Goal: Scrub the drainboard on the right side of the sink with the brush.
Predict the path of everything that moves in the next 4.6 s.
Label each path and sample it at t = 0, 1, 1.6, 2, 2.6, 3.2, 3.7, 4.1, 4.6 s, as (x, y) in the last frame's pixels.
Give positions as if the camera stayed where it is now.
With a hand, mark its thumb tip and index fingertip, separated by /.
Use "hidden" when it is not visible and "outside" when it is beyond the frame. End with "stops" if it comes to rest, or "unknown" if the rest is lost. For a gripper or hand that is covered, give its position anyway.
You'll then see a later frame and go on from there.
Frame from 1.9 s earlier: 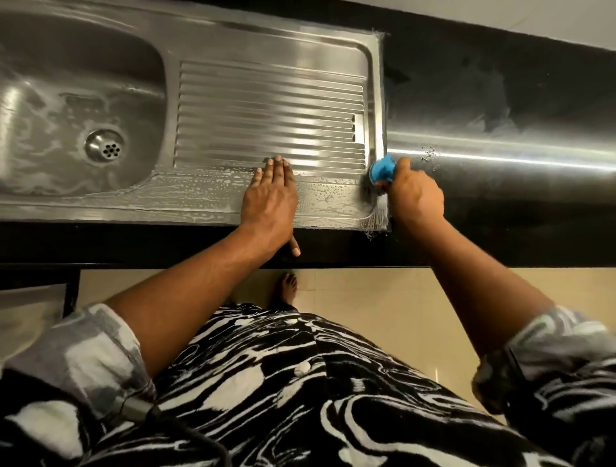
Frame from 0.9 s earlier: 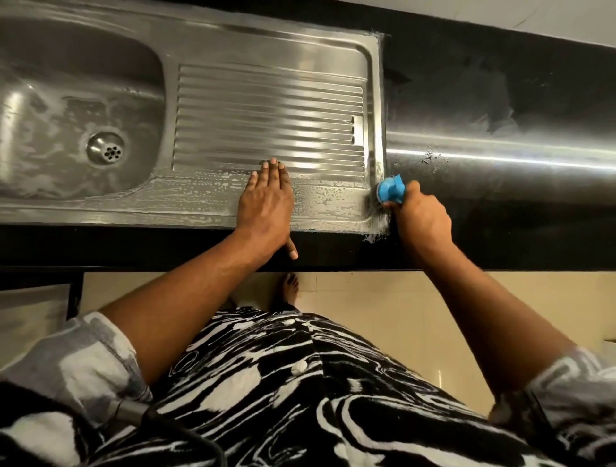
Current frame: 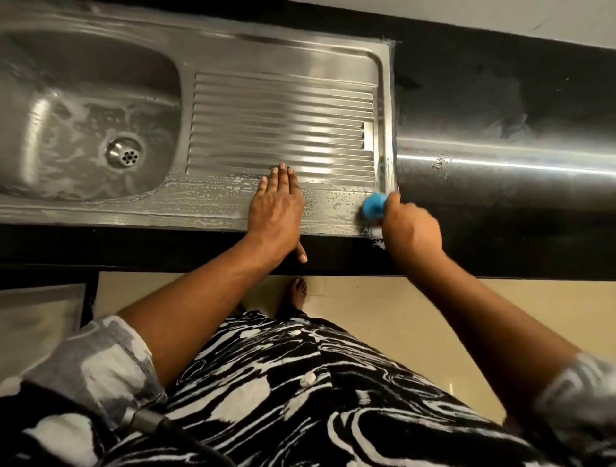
blue dish brush: (377, 207) (258, 174) outside outside outside outside (296, 138) (403, 157) (379, 136)
left hand: (317, 271)/(288, 165) (228, 242)/(155, 165) outside outside outside outside (192, 198)/(166, 124) (299, 193)/(292, 131) (295, 181)/(302, 120)
right hand: (394, 215)/(395, 204) (272, 177)/(278, 176) outside outside outside outside (295, 139)/(293, 149) (392, 156)/(410, 151) (388, 148)/(396, 124)

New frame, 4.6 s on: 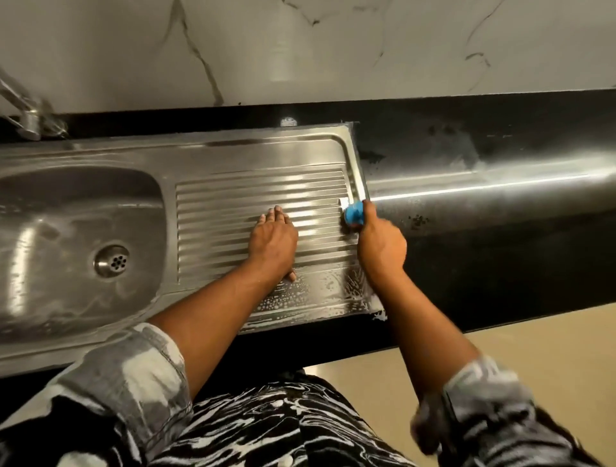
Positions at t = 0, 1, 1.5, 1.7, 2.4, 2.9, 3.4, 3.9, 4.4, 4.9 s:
blue dish brush: (356, 215) (355, 212) (361, 231) (359, 233) (360, 244) (351, 202) (338, 144) (343, 171) (345, 179) (340, 154)
left hand: (285, 269)/(282, 211) (284, 247)/(282, 225) (286, 255)/(280, 217) (285, 253)/(280, 216) (287, 249)/(280, 219) (299, 253)/(283, 212) (287, 190)/(287, 178) (290, 193)/(287, 166) (290, 204)/(281, 172) (289, 208)/(280, 173)
right hand: (366, 225)/(369, 202) (367, 222)/(361, 195) (377, 242)/(365, 211) (377, 243)/(363, 213) (379, 251)/(365, 223) (366, 207)/(357, 184) (347, 149)/(345, 132) (356, 177)/(351, 151) (361, 184)/(353, 160) (351, 158)/(348, 141)

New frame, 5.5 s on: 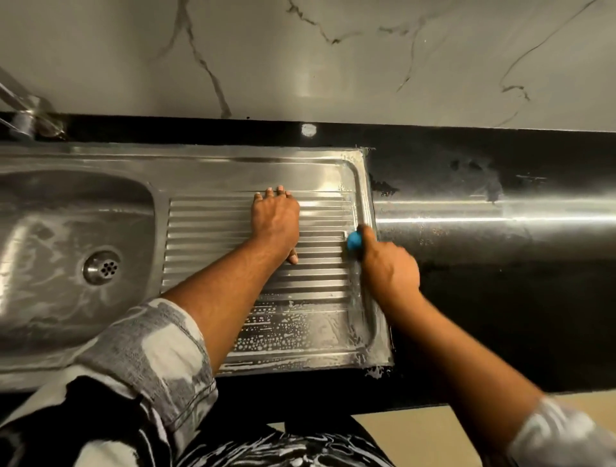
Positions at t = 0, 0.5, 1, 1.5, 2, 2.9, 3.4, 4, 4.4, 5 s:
blue dish brush: (356, 242) (363, 163) (336, 153) (367, 153) (280, 141) (338, 155) (238, 153) (171, 154) (208, 154) (300, 154)
left hand: (286, 229)/(280, 200) (289, 258)/(249, 189) (280, 261)/(239, 192) (281, 262)/(238, 201) (278, 258)/(245, 199) (218, 251)/(195, 204) (189, 247)/(161, 199) (181, 247)/(155, 215) (177, 237)/(157, 215) (181, 238)/(157, 211)
right hand: (369, 251)/(364, 225) (369, 171)/(376, 155) (342, 161)/(350, 148) (361, 158)/(377, 153) (285, 153)/(294, 141) (336, 162)/(353, 154) (243, 166)/(253, 147) (180, 169)/(186, 145) (209, 168)/(222, 148) (303, 170)/(318, 162)

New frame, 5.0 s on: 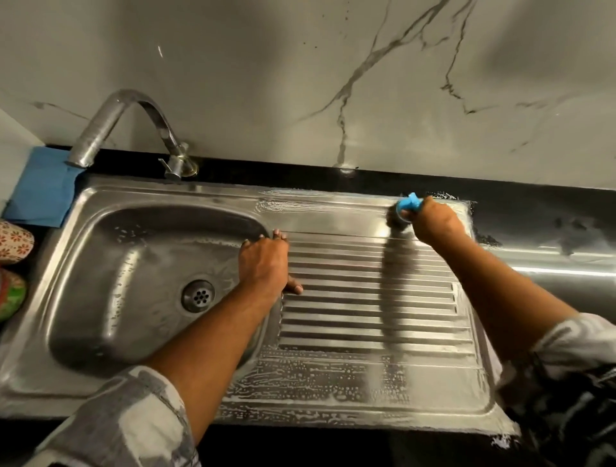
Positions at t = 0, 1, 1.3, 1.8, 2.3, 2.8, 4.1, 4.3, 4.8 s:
blue dish brush: (411, 205) (294, 201) (369, 208) (274, 200) (440, 217) (435, 231) (98, 301) outside outside
left hand: (300, 279)/(280, 252) (309, 291)/(282, 256) (307, 292)/(279, 248) (308, 289)/(286, 251) (300, 298)/(281, 229) (303, 299)/(282, 230) (40, 385)/outside (7, 380)/outside outside
right hand: (415, 221)/(428, 214) (299, 213)/(309, 203) (367, 216)/(380, 211) (281, 210)/(290, 195) (435, 226)/(450, 228) (437, 239)/(450, 239) (87, 325)/(102, 283) (2, 322)/outside outside

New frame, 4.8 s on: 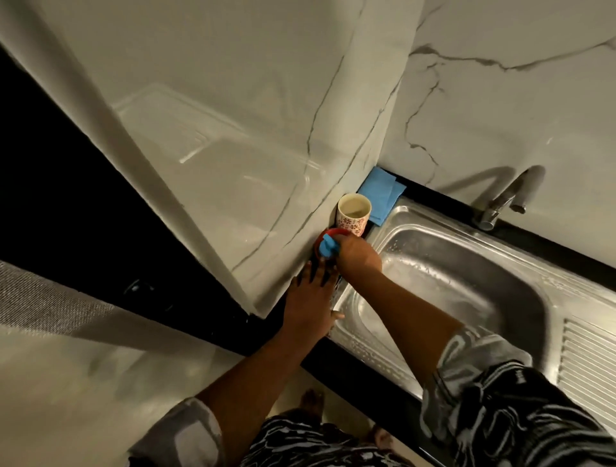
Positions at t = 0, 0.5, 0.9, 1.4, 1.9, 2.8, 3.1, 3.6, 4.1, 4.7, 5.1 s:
blue dish brush: (330, 246) (356, 239) (527, 304) outside outside outside (575, 291) (585, 302) (573, 331) outside outside
left hand: (344, 314)/(334, 260) (353, 312)/(341, 261) (480, 365)/(466, 307) (598, 396)/(583, 343) (595, 363)/(578, 342) (590, 384)/(575, 331) (584, 380)/(551, 340) (558, 385)/(536, 350) (543, 391)/(527, 362) (550, 392)/(541, 354) (556, 396)/(545, 363)
right hand: (333, 249)/(331, 237) (352, 249)/(359, 235) (520, 310)/(512, 308) outside outside outside (581, 300)/(584, 288) (586, 316)/(599, 300) (583, 344)/(587, 325) outside outside

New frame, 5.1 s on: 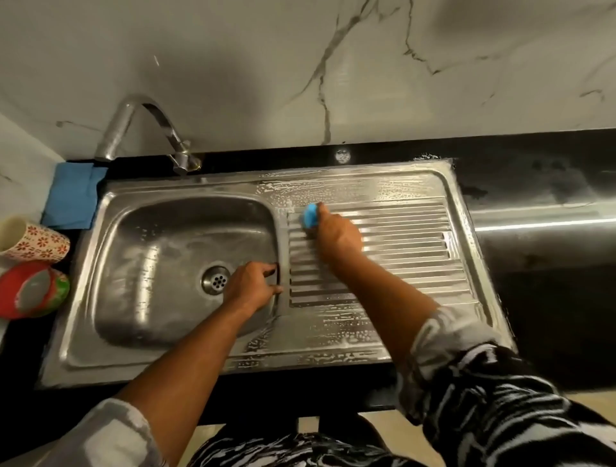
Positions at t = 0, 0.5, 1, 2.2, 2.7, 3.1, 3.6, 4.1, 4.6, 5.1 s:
blue dish brush: (312, 217) (293, 216) (442, 205) (450, 205) (306, 217) (449, 205) (286, 219) (398, 219) (428, 223) (345, 229)
left hand: (288, 286)/(278, 263) (284, 285)/(273, 269) (286, 288)/(271, 274) (282, 287)/(269, 279) (278, 278)/(271, 269) (286, 289)/(270, 273) (275, 275)/(269, 273) (282, 288)/(271, 278) (269, 273)/(266, 272) (268, 266)/(268, 271)
right hand: (320, 219)/(322, 212) (306, 218)/(308, 204) (453, 206)/(452, 214) (463, 204)/(463, 209) (319, 229)/(319, 207) (466, 211)/(465, 207) (299, 231)/(296, 208) (404, 213)/(404, 237) (443, 223)/(441, 228) (356, 227)/(354, 228)

